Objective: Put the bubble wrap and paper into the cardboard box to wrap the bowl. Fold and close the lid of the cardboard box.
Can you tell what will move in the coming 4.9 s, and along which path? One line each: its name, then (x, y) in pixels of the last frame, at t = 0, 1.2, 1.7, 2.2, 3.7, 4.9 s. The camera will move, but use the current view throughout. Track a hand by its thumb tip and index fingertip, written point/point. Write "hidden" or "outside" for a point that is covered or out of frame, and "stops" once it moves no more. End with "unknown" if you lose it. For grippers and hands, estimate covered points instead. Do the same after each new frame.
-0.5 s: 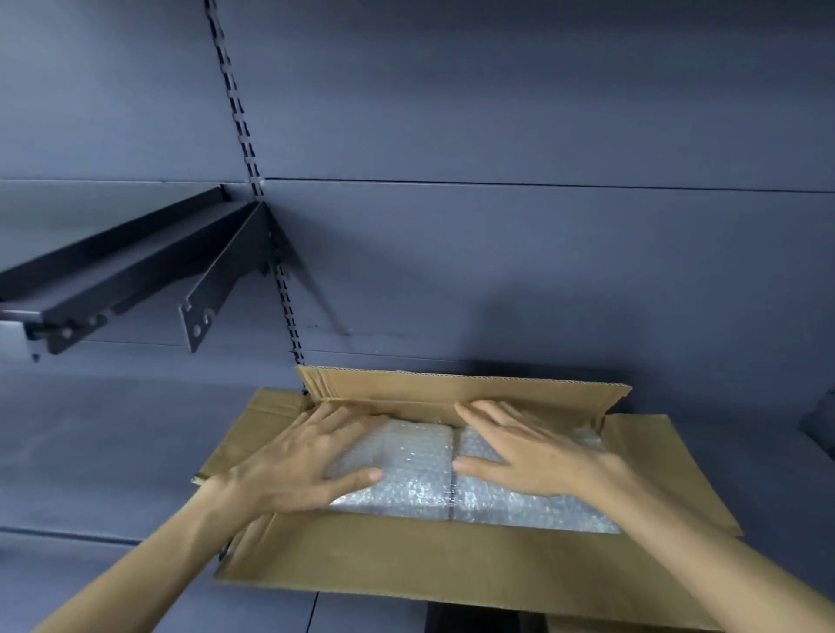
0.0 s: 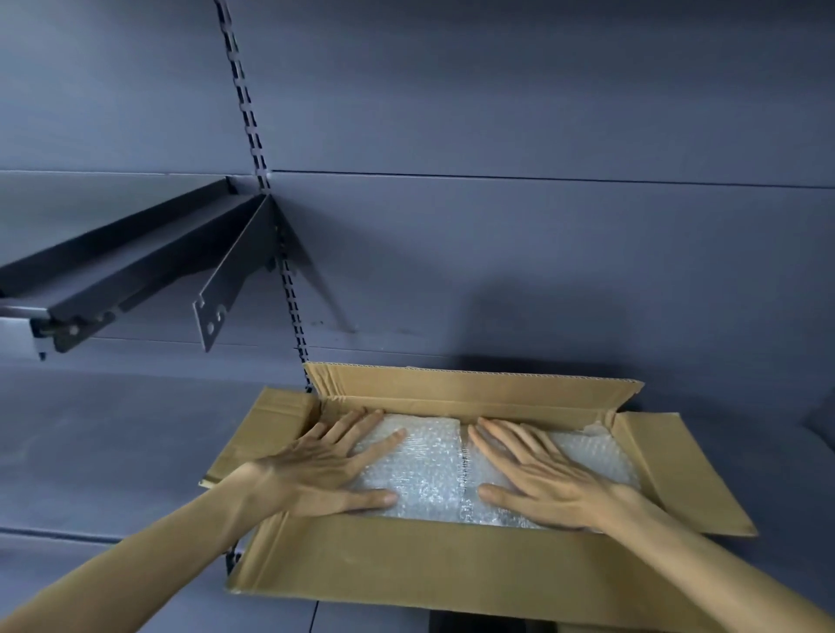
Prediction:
brown cardboard box: (467, 493) (467, 493) (467, 476) (454, 487) (473, 484) (470, 488)
left hand: (390, 497)/(402, 431) (533, 452)/(549, 409) (609, 442)/(606, 390) (513, 411)/(515, 366) (349, 526)/(340, 438) (395, 438)/(395, 401)
right hand: (482, 490)/(473, 425) (620, 449)/(612, 404) (716, 448)/(718, 430) (624, 471)/(609, 482) (477, 392)/(482, 369) (491, 494)/(486, 428)

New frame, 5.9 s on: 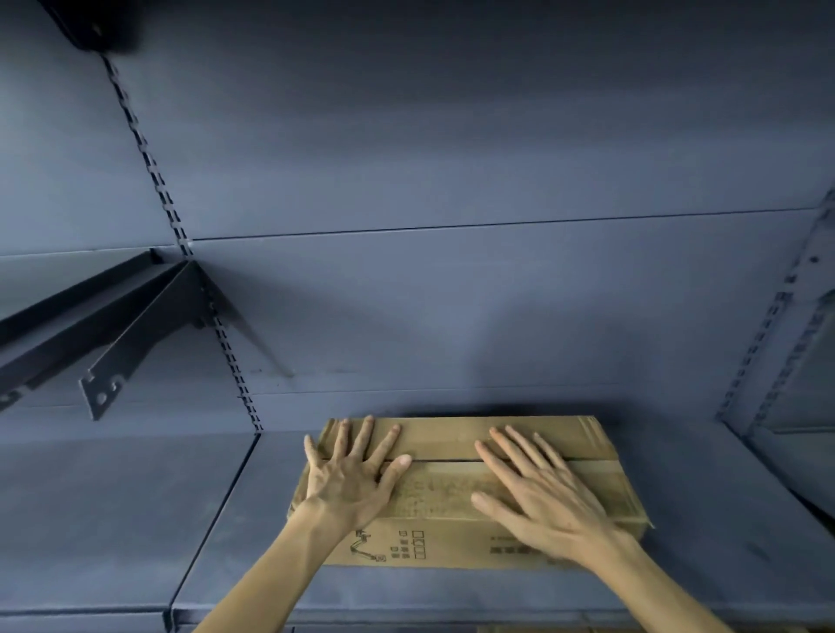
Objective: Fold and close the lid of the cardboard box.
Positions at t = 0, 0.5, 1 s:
right hand: (477, 491)/(482, 430) (504, 461)/(505, 419) (522, 457)/(522, 413)

